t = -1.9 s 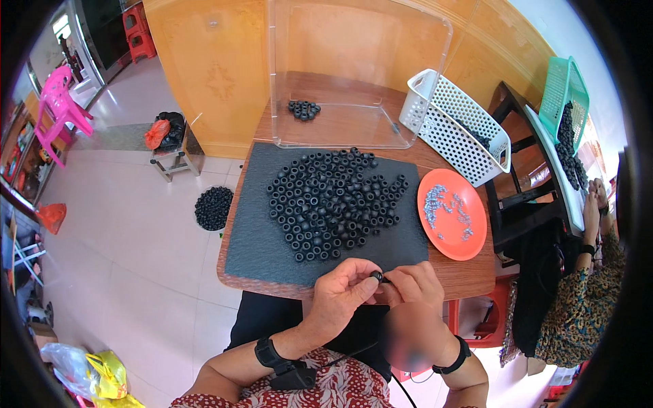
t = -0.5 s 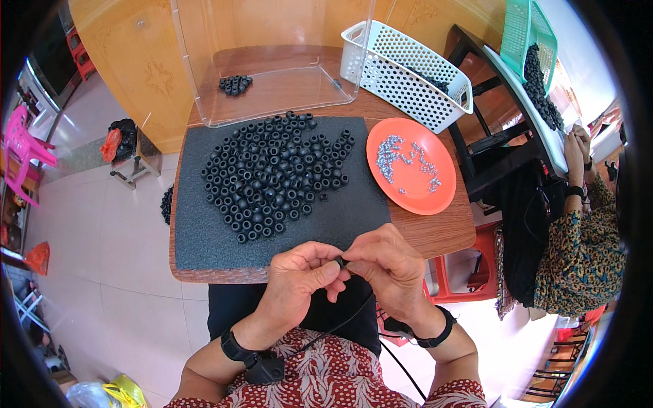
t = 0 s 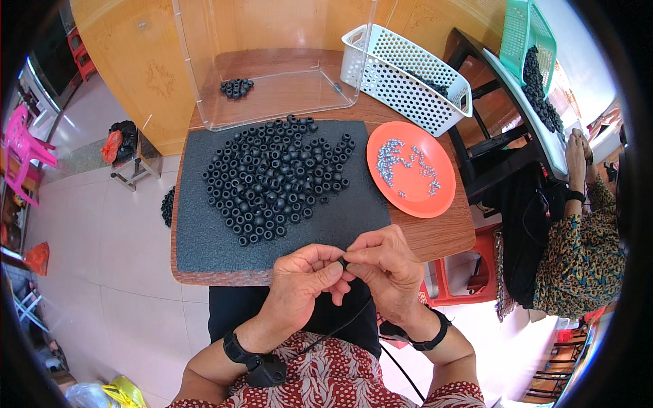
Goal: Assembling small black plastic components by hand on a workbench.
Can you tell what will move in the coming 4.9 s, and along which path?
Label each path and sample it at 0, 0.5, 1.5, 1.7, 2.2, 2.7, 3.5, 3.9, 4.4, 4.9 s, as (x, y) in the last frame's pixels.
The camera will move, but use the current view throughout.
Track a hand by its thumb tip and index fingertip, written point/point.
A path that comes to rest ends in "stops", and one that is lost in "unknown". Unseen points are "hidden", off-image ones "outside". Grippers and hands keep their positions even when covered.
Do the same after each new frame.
round black plastic bead: hidden hidden hidden hidden hidden hidden hidden hidden (352, 151) (352, 222)
left hand: (339, 262)/(346, 255) (341, 267)/(347, 263) (342, 265)/(352, 269) (343, 266)/(352, 267) (343, 268)/(352, 263) (345, 269)/(354, 266) (334, 244)/(346, 247) (334, 241)/(344, 239) (335, 242)/(345, 240) (329, 231)/(341, 230)
right hand: (354, 264)/(351, 257) (350, 277)/(351, 262) (352, 281)/(351, 252) (354, 283)/(352, 254) (349, 271)/(355, 248) (361, 284)/(353, 258) (437, 126)/(444, 117) (376, 149)/(367, 136) (363, 151)/(354, 142) (354, 234)/(350, 214)

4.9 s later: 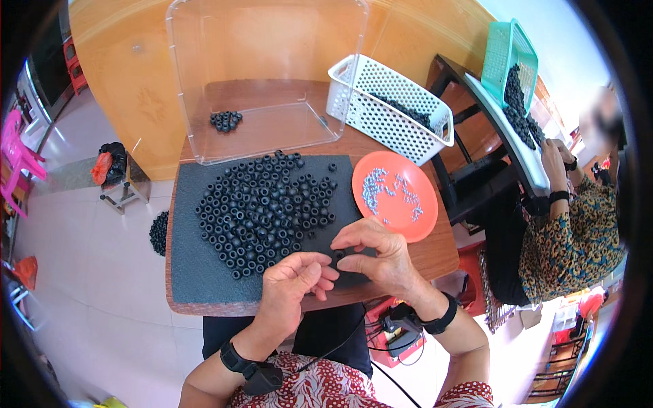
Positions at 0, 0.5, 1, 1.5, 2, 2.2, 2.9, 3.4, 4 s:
round black plastic bead: (340, 255) (339, 283) (338, 288) (337, 293) (341, 294) (332, 286) (327, 277) (330, 274) (331, 280)
small metal spring: hidden hidden hidden hidden hidden hidden hidden (383, 214) (333, 279)
left hand: (318, 265)/(329, 262) (335, 284)/(338, 275) (338, 297)/(334, 283) (338, 297)/(339, 287) (343, 300)/(345, 290) (332, 288)/(335, 280) (327, 279)/(330, 271) (328, 277)/(331, 269) (325, 282)/(330, 272)
right hand: (343, 266)/(338, 248) (345, 291)/(346, 276) (345, 298)/(347, 287) (344, 299)/(350, 291) (347, 299)/(354, 293) (338, 306)/(342, 293) (404, 191)/(400, 184) (389, 223)/(392, 217) (338, 287)/(338, 270)

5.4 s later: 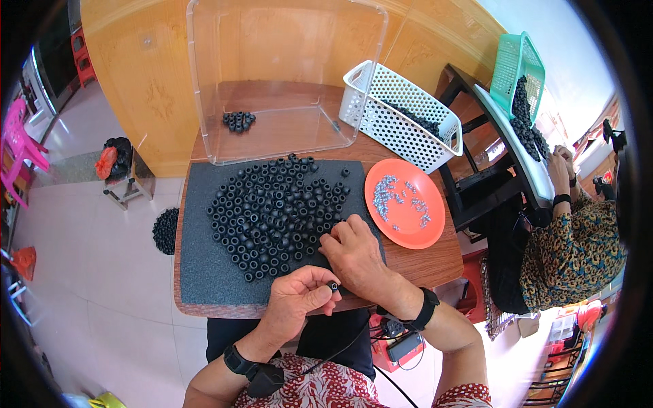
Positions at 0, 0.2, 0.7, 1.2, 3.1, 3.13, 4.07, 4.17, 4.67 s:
round black plastic bead: (333, 287) (332, 287) (334, 286) (339, 286) (350, 295) (350, 295) (349, 294) (349, 294) hidden
left hand: (330, 287)/(335, 283) (328, 286)/(334, 283) (330, 287)/(335, 283) (335, 289)/(340, 282) (347, 294)/(351, 289) (348, 294)/(352, 289) (340, 290)/(348, 293) (340, 292)/(349, 300) (342, 295)/(350, 303)
right hand: (329, 255)/(329, 246) (329, 259)/(328, 248) (349, 264)/(347, 253) (354, 280)/(351, 273) (361, 295)/(358, 287) (361, 295)/(358, 286) (348, 303)/(357, 281) (351, 304)/(359, 283) (354, 320)/(352, 292)

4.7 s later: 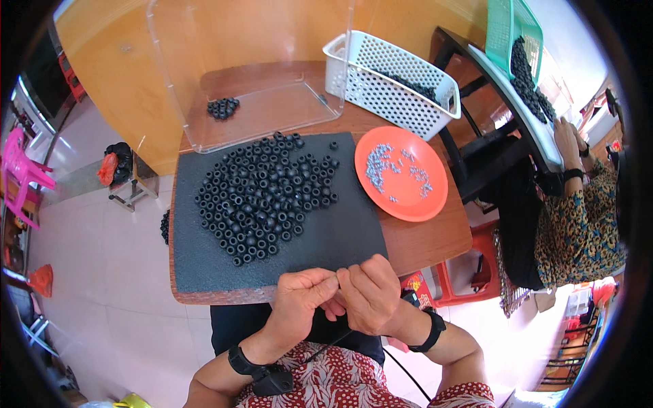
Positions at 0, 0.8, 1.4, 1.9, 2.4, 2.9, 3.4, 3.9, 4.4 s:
clear plastic bin: (252, 71) (252, 71) (252, 71) (252, 71) (252, 71) (252, 71) (252, 71) (252, 71) (259, 56)
left hand: (334, 278)/(345, 286) (283, 287)/(298, 285) (168, 252)/(180, 250) (148, 277)/(152, 273) (171, 317)/(178, 314) (142, 286)/(148, 282) (160, 135)/(144, 132) (156, 151)/(146, 151) (197, 67)/(185, 83)
right hand: (349, 305)/(344, 275) (431, 98)/(439, 76) (358, 207)/(356, 200) (359, 261)/(354, 254) (361, 263)/(355, 257) (355, 265)/(348, 257) (359, 276)/(349, 261) (353, 267)/(345, 253) (354, 272)/(347, 257)

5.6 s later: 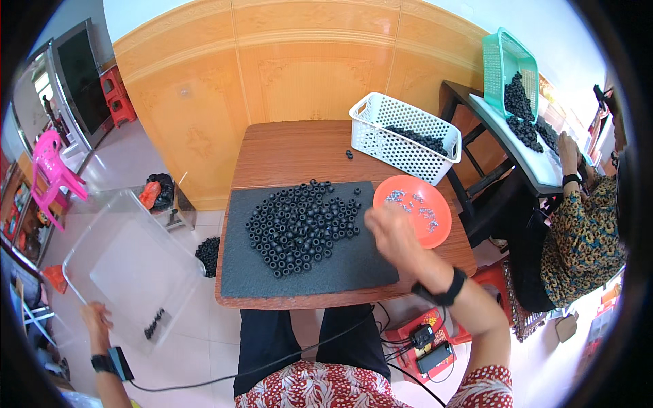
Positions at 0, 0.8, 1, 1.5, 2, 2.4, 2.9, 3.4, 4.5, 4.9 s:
clear plastic bin: (133, 270) (189, 285) (184, 291) (182, 291) (182, 297) (183, 297) (184, 296) (186, 298) (190, 291) (197, 299)
round black plastic bead: (348, 152) (341, 168) (339, 171) (353, 209) (358, 228) (357, 226) (355, 225) (361, 214) hidden hidden
round black plastic bead: (350, 157) (343, 172) (342, 176) (359, 216) (364, 234) (367, 233) (363, 232) (356, 234) stops
left hand: (96, 304)/(98, 305) (160, 318)/(160, 315) (159, 327)/(159, 323) (155, 330)/(156, 325) (150, 333)/(154, 330) (152, 334)/(154, 331) (151, 334)/(155, 331) (156, 335)/(158, 330) (155, 314)/(159, 312) (152, 314)/(154, 312)
right hand: (377, 223)/(372, 223) (358, 163)/(361, 161) (344, 169)/(342, 173) (363, 208)/(350, 213) (364, 227)/(352, 232) (362, 221)/(352, 230) (359, 221)/(351, 227) (365, 218)/(365, 214) (412, 147)/(411, 141) (378, 235)/(380, 220)

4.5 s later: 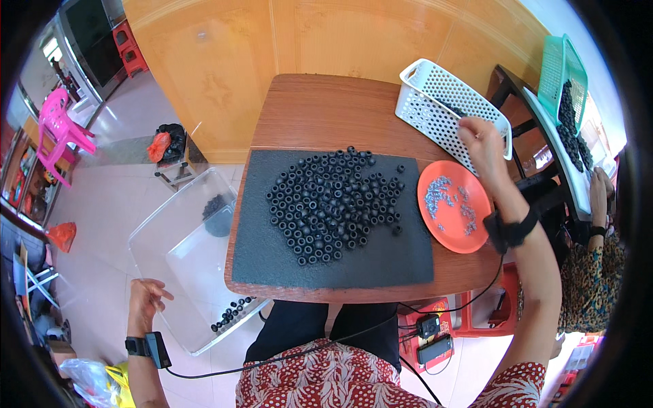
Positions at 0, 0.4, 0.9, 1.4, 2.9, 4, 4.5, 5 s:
clear plastic bin: (194, 265) (202, 274) (209, 267) (211, 263) (193, 256) (138, 243) (203, 96) (290, 88)
left hand: (156, 288)/(160, 285) (153, 290)/(155, 287) (157, 279)/(161, 279) (167, 277)/(168, 282) (167, 283)/(162, 284) (108, 305)/(113, 301) (135, 123)/(132, 124) (222, 75)/(222, 74)
right hand: (462, 130)/(461, 123) (413, 225)/(418, 208) (393, 233)/(409, 208) (391, 221)/(403, 198) (356, 145)/(361, 144) (392, 171)/(390, 164) (423, 216)/(421, 203) (432, 241)/(433, 229)

